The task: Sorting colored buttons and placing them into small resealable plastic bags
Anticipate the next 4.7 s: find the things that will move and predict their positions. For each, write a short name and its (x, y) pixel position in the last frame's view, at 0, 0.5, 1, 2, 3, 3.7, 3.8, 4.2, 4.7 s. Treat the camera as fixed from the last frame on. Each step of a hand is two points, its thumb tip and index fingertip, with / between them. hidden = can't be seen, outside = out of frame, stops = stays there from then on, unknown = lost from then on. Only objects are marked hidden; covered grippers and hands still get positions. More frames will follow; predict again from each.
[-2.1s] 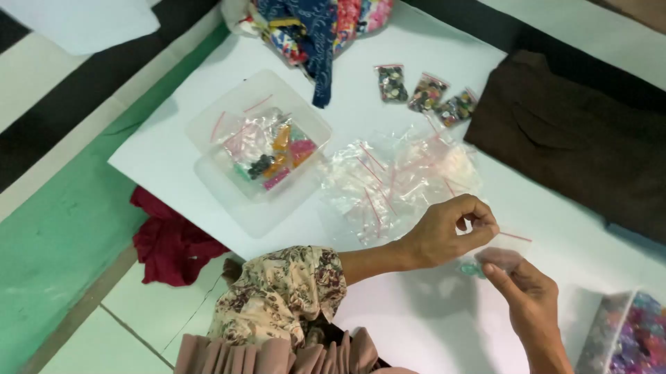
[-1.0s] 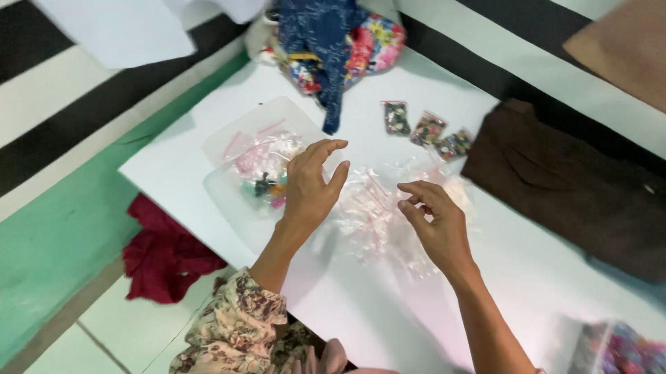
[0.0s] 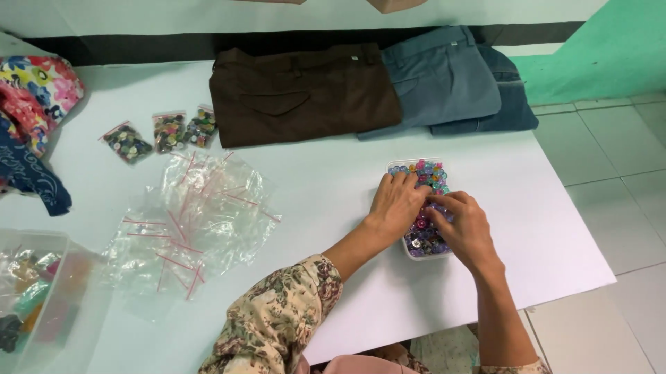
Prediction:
pink button: hidden hidden (330, 207) (315, 212) stops
pink button: hidden hidden (337, 208) (324, 215) stops
pink button: hidden hidden hidden hidden (359, 218) (318, 236) stops
pink button: hidden hidden hidden hidden (391, 218) (331, 234) stops
left hand: (415, 197)/(423, 191) (411, 200)/(410, 189) (327, 210)/(325, 204) (409, 213)/(413, 209) (358, 223)/(354, 214) (317, 241)/(315, 231) (318, 241)/(316, 229) (363, 233)/(362, 227) (411, 213)/(411, 215)
right hand: (429, 208)/(430, 198) (420, 205)/(421, 198) (341, 213)/(338, 203) (425, 227)/(423, 217) (391, 220)/(392, 213) (331, 237)/(329, 230) (331, 237)/(329, 230) (377, 238)/(374, 233) (429, 217)/(430, 210)

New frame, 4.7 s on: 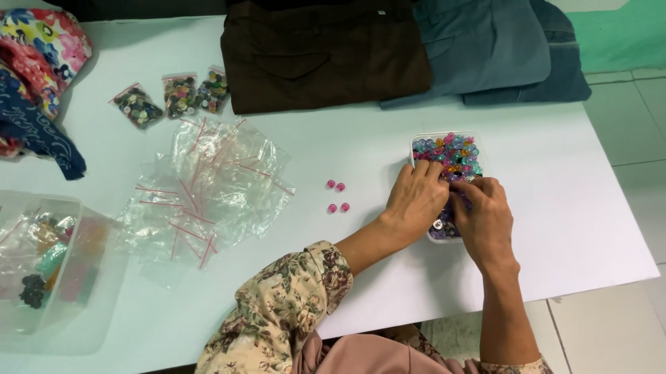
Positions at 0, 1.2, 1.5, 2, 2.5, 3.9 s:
pink button: hidden hidden (377, 215) (334, 236) stops
pink button: hidden hidden (403, 215) (347, 238) stops
left hand: (435, 191)/(435, 193) (435, 193)/(432, 181) (375, 218)/(371, 212) (332, 235)/(326, 233) (335, 239)/(329, 229) (437, 194)/(436, 195)
right hand: (456, 196)/(457, 188) (452, 192)/(457, 179) (404, 219)/(407, 205) (349, 242)/(344, 229) (348, 240)/(342, 226) (458, 201)/(459, 190)

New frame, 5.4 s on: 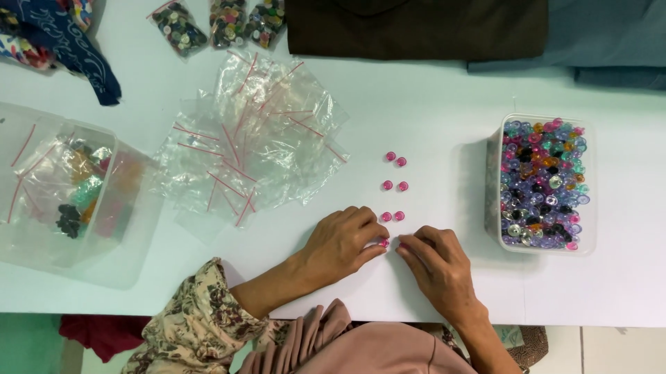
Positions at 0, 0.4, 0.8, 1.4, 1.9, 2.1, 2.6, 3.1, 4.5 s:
pink button: hidden hidden hidden hidden hidden hidden hidden (566, 217) (596, 253)
left hand: (385, 249)/(383, 235) (384, 252)/(384, 231) (385, 247)/(385, 222) (390, 240)/(387, 223) (455, 243)/(449, 240) (510, 245)/(517, 232) (543, 203)/(546, 207) (545, 205)/(541, 212) (565, 259)/(563, 240)
right hand: (402, 249)/(404, 236) (394, 250)/(397, 232) (391, 249)/(394, 224) (406, 249)/(406, 226) (489, 272)/(489, 258) (572, 246)/(585, 233) (574, 218)/(578, 204) (567, 226)/(568, 217) (588, 255)/(604, 246)

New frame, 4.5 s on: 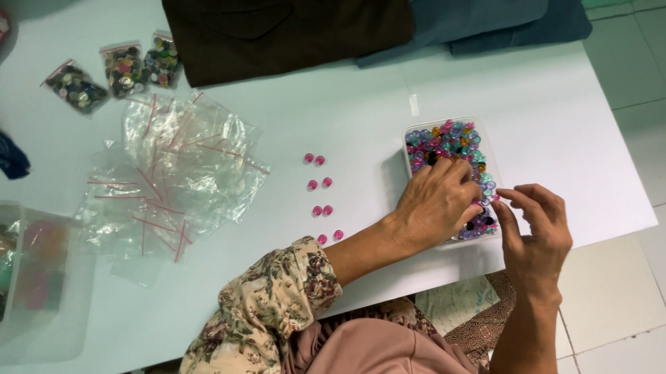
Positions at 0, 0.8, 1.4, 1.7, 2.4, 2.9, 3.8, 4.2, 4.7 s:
small clear zip bag with red seal: hidden hidden hidden hidden (244, 182) (253, 182) (270, 231) (273, 240) (276, 252)
pink button: hidden (332, 266) (325, 263) (322, 264) (316, 267) (316, 267) (316, 267) (316, 267) hidden
pink button: (496, 197) (351, 257) (339, 262) (332, 261) (322, 262) stops
left hand: (479, 210)/(471, 194) (331, 269)/(332, 260) (327, 266)/(328, 256) (326, 262)/(324, 248) (245, 199)/(237, 189) (244, 199)/(229, 193) (284, 230)/(277, 229) (295, 235)/(287, 225) (297, 279)/(304, 232)
right hand: (494, 202)/(502, 190) (356, 260)/(352, 250) (345, 263)/(340, 252) (339, 262)/(334, 248) (268, 176)/(272, 164) (286, 170)/(290, 172) (302, 230)/(296, 219) (293, 244)/(294, 239) (306, 264)/(302, 257)

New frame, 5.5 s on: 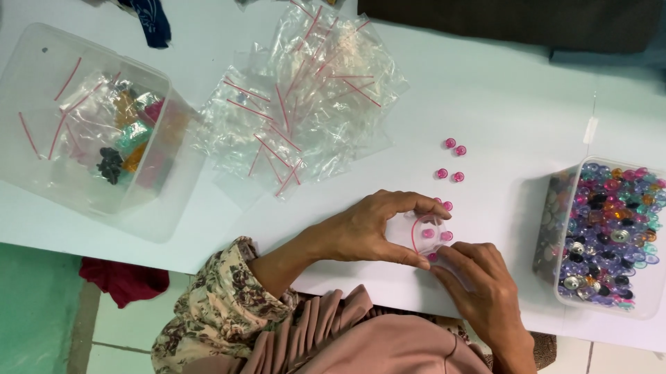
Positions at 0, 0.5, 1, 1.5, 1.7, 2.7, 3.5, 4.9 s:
pink button: (437, 202) (437, 202) (437, 202) (437, 202) (437, 202) (437, 202) (437, 202) (441, 232)
pink button: (447, 206) (447, 206) (447, 206) (447, 206) (447, 206) (447, 206) (447, 206) (449, 236)
pink button: (428, 234) (428, 234) (428, 234) (428, 234) (428, 234) (449, 236) hidden hidden
pink button: (433, 257) (438, 254) (445, 250) hidden hidden hidden hidden hidden
right hand: (435, 270)/(440, 249) (425, 266)/(428, 256) (438, 251)/(442, 238) (456, 249)/(461, 231) (451, 248)/(455, 227) (449, 242)/(454, 227) (462, 222)/(465, 209) (439, 239)/(447, 222)

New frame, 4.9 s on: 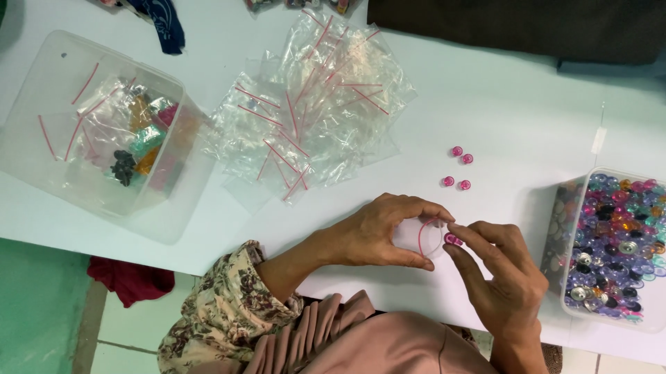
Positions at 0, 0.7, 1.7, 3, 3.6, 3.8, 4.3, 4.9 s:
small clear zip bag with red seal: (420, 236) (423, 237) (419, 232) (420, 228) (416, 222) (414, 219) (414, 218) (428, 196)
pink button: (457, 152) (457, 152) (457, 152) (457, 152) (448, 154) (451, 168) hidden hidden
pink button: (467, 159) (467, 159) (467, 159) (469, 158) (457, 158) (460, 172) hidden hidden
left hand: (432, 271)/(450, 219) (431, 273)/(450, 222) (429, 265)/(445, 211) (433, 261)/(448, 205) (432, 256)/(444, 200) (431, 253)/(443, 195) (429, 253)/(441, 195) (415, 205)/(445, 180)
right hand: (448, 245)/(456, 228) (472, 196)/(479, 177) (445, 189)/(449, 174) (470, 162)/(476, 147) (450, 156)/(452, 145) (453, 173)/(455, 160) (450, 224)/(447, 206) (463, 197)/(461, 180)

